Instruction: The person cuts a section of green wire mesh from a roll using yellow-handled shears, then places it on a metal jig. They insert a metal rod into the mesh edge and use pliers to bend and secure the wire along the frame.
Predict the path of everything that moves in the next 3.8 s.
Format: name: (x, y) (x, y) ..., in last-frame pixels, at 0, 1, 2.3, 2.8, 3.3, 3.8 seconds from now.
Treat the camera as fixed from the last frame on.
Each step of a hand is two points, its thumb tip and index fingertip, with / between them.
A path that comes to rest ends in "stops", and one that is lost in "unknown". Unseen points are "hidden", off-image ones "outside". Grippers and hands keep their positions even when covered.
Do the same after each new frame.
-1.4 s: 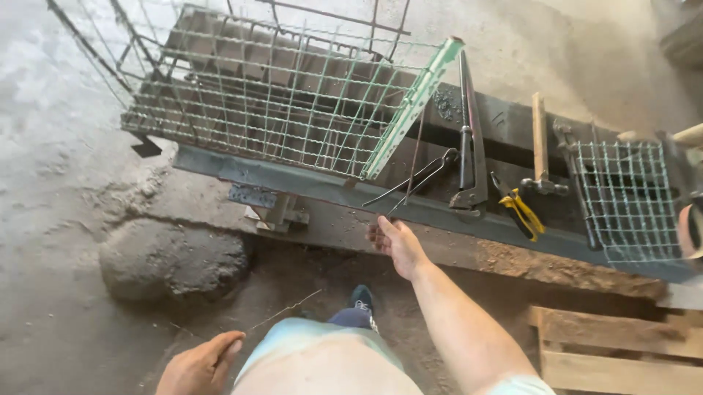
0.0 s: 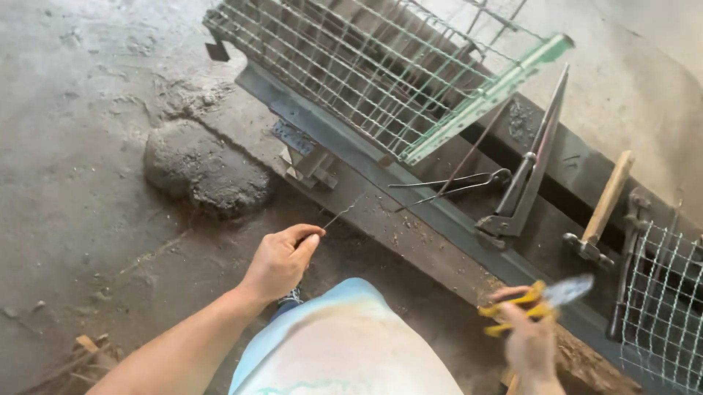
yellow-handled pliers: (536, 301) (287, 257) (299, 261) (295, 246) (297, 256) (301, 260)
thin tie wire: (333, 221) (267, 219) (300, 227) hidden hidden hidden
left hand: (314, 237)/(324, 239) (243, 245)/(258, 245) (276, 252)/(276, 261) (283, 256)/(287, 216) (281, 242)/(292, 241) (280, 243)/(290, 243)
right hand: (505, 302)/(496, 298) (274, 282)/(273, 264) (286, 296)/(287, 278) (292, 262)/(299, 243) (300, 274)/(303, 253) (307, 277)/(308, 262)

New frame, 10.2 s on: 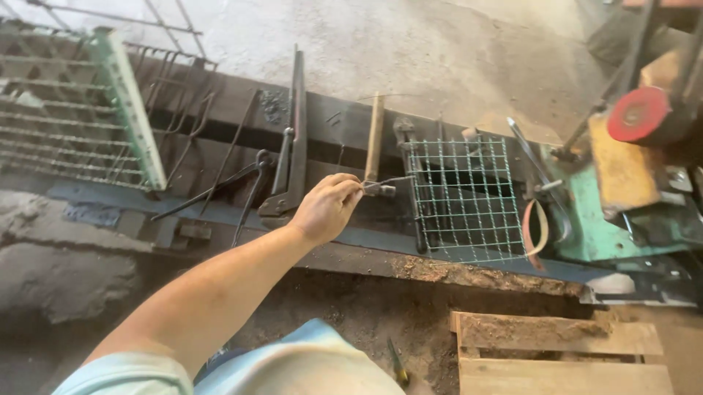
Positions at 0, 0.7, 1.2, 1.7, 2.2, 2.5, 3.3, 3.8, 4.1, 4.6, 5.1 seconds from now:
yellow-handled pliers: (399, 368) (373, 218) stops
thin tie wire: (384, 182) (227, 293) (107, 307) outside outside (21, 231) (11, 220) outside outside outside (20, 224)
left hand: (359, 194)/(362, 192) (210, 320)/(217, 314) (84, 344)/(109, 336) outside outside outside/(5, 239) outside/(4, 221) outside outside outside outside/(11, 222)
right hand: (391, 381)/(398, 377) (365, 243)/(371, 212) (319, 242)/(329, 219) (135, 236)/(156, 232) (136, 166)/(148, 168) (105, 205)/(109, 201) (98, 215)/(123, 217) (108, 191)/(116, 192) (94, 186)/(108, 196) (104, 200)/(106, 198) (80, 231)/(89, 220)

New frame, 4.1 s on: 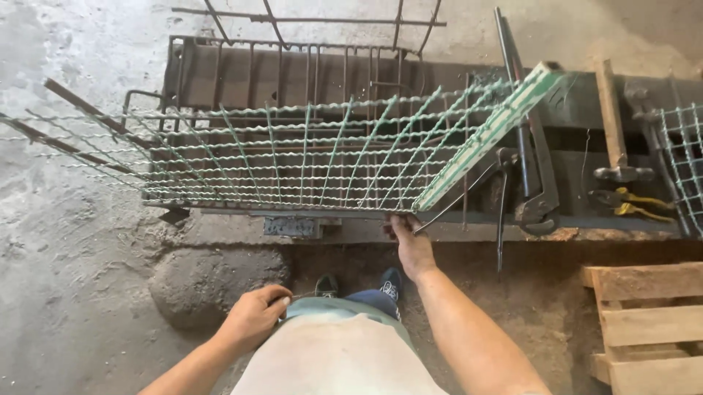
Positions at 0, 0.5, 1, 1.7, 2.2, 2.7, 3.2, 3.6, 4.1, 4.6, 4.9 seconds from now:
thin tie wire: (304, 293) (308, 279) (346, 265) (357, 213) (366, 204) (370, 205) (376, 208) (375, 205) (389, 209) (401, 211) (403, 211)
left hand: (288, 300)/(292, 300) (290, 286)/(296, 288) (325, 265)/(331, 263) (358, 224)/(359, 224) (380, 214)/(384, 223) (386, 211)/(389, 215) (389, 214)/(390, 218) (387, 217)/(387, 219) (386, 210)/(390, 209) (388, 210)/(392, 209) (389, 216)/(392, 216)
right hand: (395, 217)/(389, 222) (392, 227)/(390, 224) (407, 266)/(399, 251) (419, 241)/(431, 233) (412, 218)/(413, 212) (414, 208)/(414, 205) (432, 227)/(429, 221) (414, 220)/(422, 200) (426, 216)/(421, 210) (425, 220)/(424, 215) (421, 226)/(419, 221)

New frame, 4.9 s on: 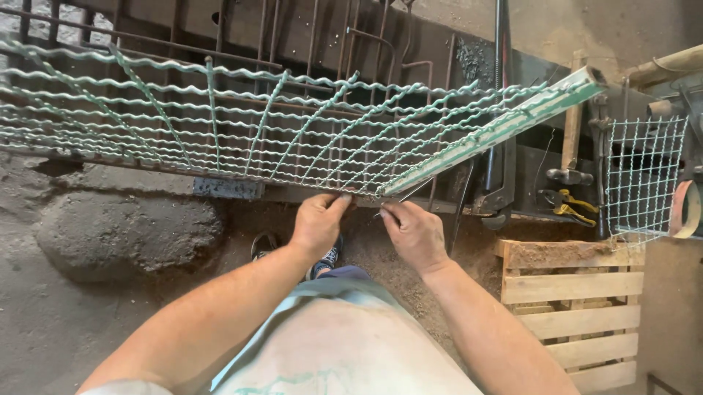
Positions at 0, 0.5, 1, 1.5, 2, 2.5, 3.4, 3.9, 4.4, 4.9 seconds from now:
left hand: (350, 202)/(353, 200) (353, 211)/(352, 199) (347, 201)/(349, 201) (343, 202)/(347, 203) (358, 218)/(356, 222) (361, 218)/(360, 221) (359, 198)/(363, 188) (358, 204)/(362, 188) (361, 203)/(364, 189) (367, 203)/(365, 190)
right hand: (382, 214)/(381, 208) (377, 214)/(374, 210) (372, 220)/(370, 220) (375, 210)/(376, 215) (372, 209)/(375, 220) (370, 211)/(371, 218) (370, 212)/(368, 213) (371, 219)/(370, 216) (359, 221)/(371, 216) (369, 218)/(370, 218)

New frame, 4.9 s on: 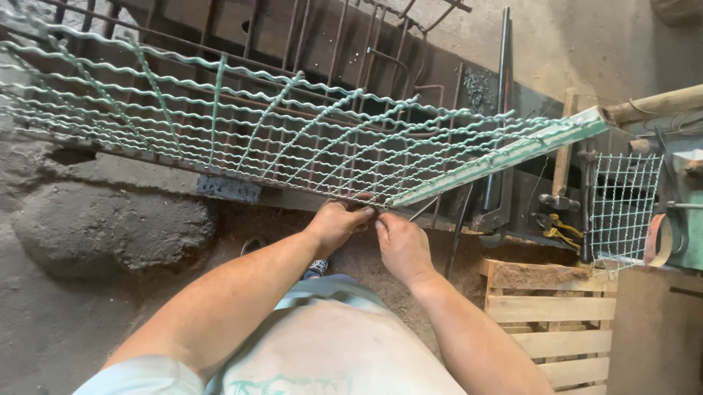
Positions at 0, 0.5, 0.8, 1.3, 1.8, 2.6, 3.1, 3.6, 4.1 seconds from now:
straight rusty metal rod: (448, 145) (448, 145) (448, 145) (448, 145) (448, 145) (448, 145) (452, 209) (563, 274) (531, 237)
right hand: (378, 226)/(377, 227) (379, 227)/(380, 229) (382, 225)/(384, 226) (383, 223)/(385, 223) (384, 223)/(388, 221) (439, 207)/(452, 194) (458, 200)/(457, 193) (435, 237)/(433, 233) (404, 216)/(403, 215)

